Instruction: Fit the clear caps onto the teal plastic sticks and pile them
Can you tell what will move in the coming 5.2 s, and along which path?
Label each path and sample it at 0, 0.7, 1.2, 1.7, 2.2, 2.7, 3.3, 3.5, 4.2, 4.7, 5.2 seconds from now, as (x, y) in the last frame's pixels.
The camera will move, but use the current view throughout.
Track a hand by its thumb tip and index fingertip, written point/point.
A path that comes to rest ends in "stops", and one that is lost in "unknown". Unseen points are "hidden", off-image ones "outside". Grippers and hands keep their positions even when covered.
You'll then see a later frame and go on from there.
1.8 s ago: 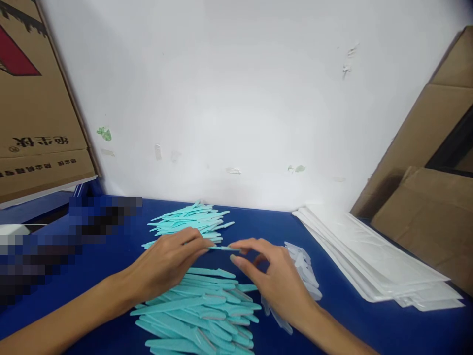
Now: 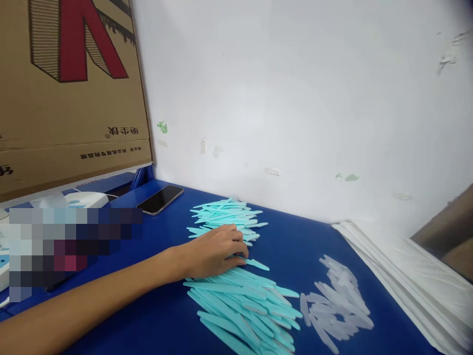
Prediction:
teal plastic stick: (253, 262) (253, 262) (251, 260) (251, 257) (254, 251) (262, 251) (272, 270) (273, 260) hidden hidden hidden
clear plastic cap: hidden hidden hidden (322, 257) (330, 261) (297, 256) (284, 274) (285, 263) hidden hidden hidden
left hand: (245, 264)/(248, 262) (244, 264)/(250, 261) (242, 257)/(244, 258) (245, 252)/(241, 254) (246, 247)/(244, 251) (250, 248)/(253, 248) (263, 267)/(268, 269) (256, 254)/(266, 254) (241, 235)/(246, 234) (249, 276)/(251, 274) (249, 266)/(249, 270)

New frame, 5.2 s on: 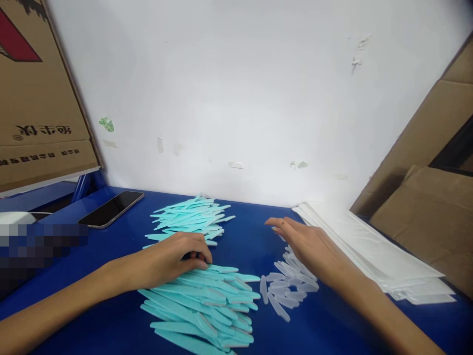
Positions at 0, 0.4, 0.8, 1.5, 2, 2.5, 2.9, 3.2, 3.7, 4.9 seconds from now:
teal plastic stick: (218, 267) (217, 256) (219, 238) (224, 249) (221, 244) (226, 259) (225, 266) (227, 268) (231, 269) hidden
clear plastic cap: (278, 232) (266, 235) (253, 239) (244, 252) (246, 248) (245, 262) (241, 269) (240, 268) (243, 269) hidden
left hand: (209, 264)/(210, 268) (207, 253)/(205, 259) (205, 243)/(213, 241) (206, 249)/(221, 243) (201, 244)/(219, 239) (206, 257)/(221, 254) (207, 264)/(223, 258) (208, 263)/(224, 262) (209, 263)/(227, 261) (198, 228)/(202, 226)
right hand: (284, 233)/(268, 224) (264, 250)/(251, 247) (266, 253)/(253, 248) (259, 256)/(246, 249) (262, 256)/(249, 248) (256, 266)/(243, 259) (256, 271)/(241, 266) (258, 271)/(242, 269) (249, 276)/(242, 264) (295, 233)/(294, 230)

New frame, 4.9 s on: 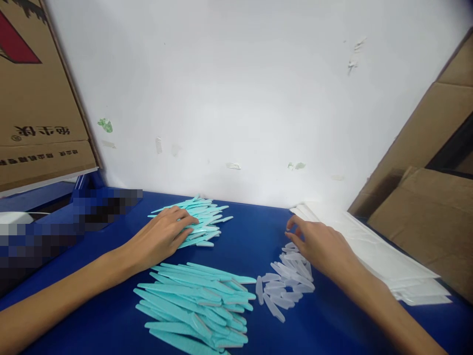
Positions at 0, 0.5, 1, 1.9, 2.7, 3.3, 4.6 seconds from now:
teal plastic stick: (209, 269) (209, 269) (212, 270) (222, 245) (223, 240) (224, 246) hidden
clear plastic cap: hidden (288, 245) (279, 232) (259, 237) (255, 242) (248, 250) hidden
left hand: (195, 228)/(199, 227) (203, 265)/(208, 265) (204, 268)/(205, 268) (202, 240)/(202, 246) (199, 236)/(201, 239) (201, 243)/(212, 244) (189, 224)/(191, 224)
right hand: (292, 233)/(291, 230) (294, 244)/(289, 245) (283, 234)/(283, 238) (262, 244)/(257, 242) (261, 246)/(250, 243) (257, 252)/(243, 250) (295, 242)/(289, 243)

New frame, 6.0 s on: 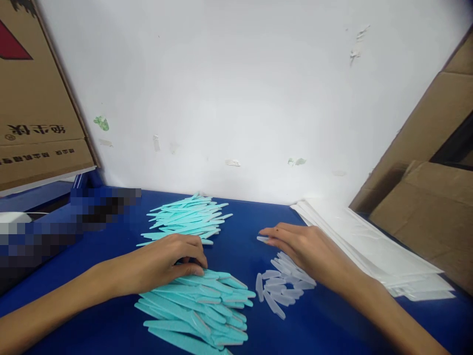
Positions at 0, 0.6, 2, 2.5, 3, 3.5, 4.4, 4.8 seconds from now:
teal plastic stick: (208, 273) (209, 271) (206, 254) (207, 248) (208, 251) (221, 263) hidden hidden
clear plastic cap: (264, 239) (255, 247) (251, 254) (242, 252) (236, 252) (232, 270) hidden hidden
left hand: (205, 271)/(208, 276) (204, 282)/(203, 275) (208, 254)/(200, 266) (207, 251)/(203, 260) (205, 254)/(217, 252) (209, 272)/(230, 255) (190, 220)/(196, 215) (197, 236)/(204, 235)
right hand: (270, 241)/(261, 235) (264, 248)/(252, 245) (252, 258)/(247, 251) (254, 257)/(246, 256) (243, 256)/(239, 252) (237, 277)/(226, 270) (278, 225)/(270, 218) (293, 237)/(288, 239)

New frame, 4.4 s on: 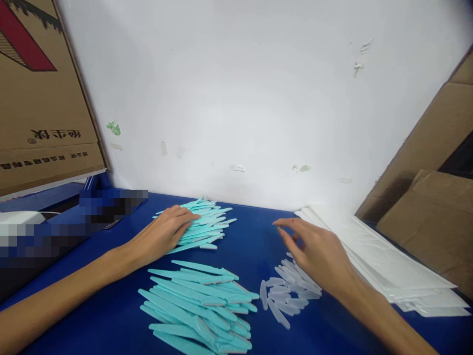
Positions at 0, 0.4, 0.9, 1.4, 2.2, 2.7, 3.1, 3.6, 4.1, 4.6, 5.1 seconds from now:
teal plastic stick: (203, 267) (203, 267) (212, 269) (217, 249) (223, 259) (224, 254) (224, 253) (225, 256) (225, 268) hidden hidden
clear plastic cap: hidden hidden hidden (272, 239) (247, 263) (263, 245) (255, 251) (248, 257) (241, 269) hidden hidden
left hand: (195, 224)/(201, 219) (203, 240)/(209, 239) (207, 268)/(205, 271) (207, 251)/(206, 256) (211, 258)/(214, 261) (211, 254)/(215, 255) (209, 253)/(214, 253) (211, 260)/(216, 261) (213, 268)/(222, 268) (193, 221)/(194, 222) (198, 230)/(201, 229)
right hand: (283, 231)/(274, 224) (298, 244)/(293, 246) (296, 251)/(294, 258) (276, 238)/(271, 240) (250, 265)/(239, 260) (262, 240)/(260, 235) (257, 244)/(265, 257) (247, 256)/(258, 267) (239, 272)/(251, 286) (282, 232)/(280, 232) (309, 253)/(307, 252)

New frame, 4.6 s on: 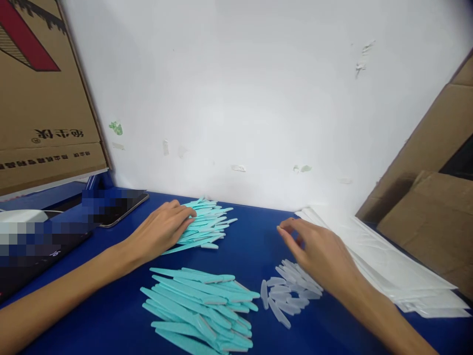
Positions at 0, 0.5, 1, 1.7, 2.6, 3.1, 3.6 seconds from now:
teal plastic stick: (208, 275) (208, 275) (213, 277) (206, 245) (218, 253) stops
clear plastic cap: hidden (306, 255) (292, 248) (265, 235) (242, 256) stops
left hand: (195, 220)/(195, 221) (199, 230)/(202, 229) (213, 280)/(212, 280) (211, 248)/(220, 241) (214, 256)/(228, 249) stops
right hand: (283, 232)/(281, 233) (310, 253)/(308, 253) (310, 238)/(309, 241) (273, 243)/(264, 242) (252, 261)/(245, 256) stops

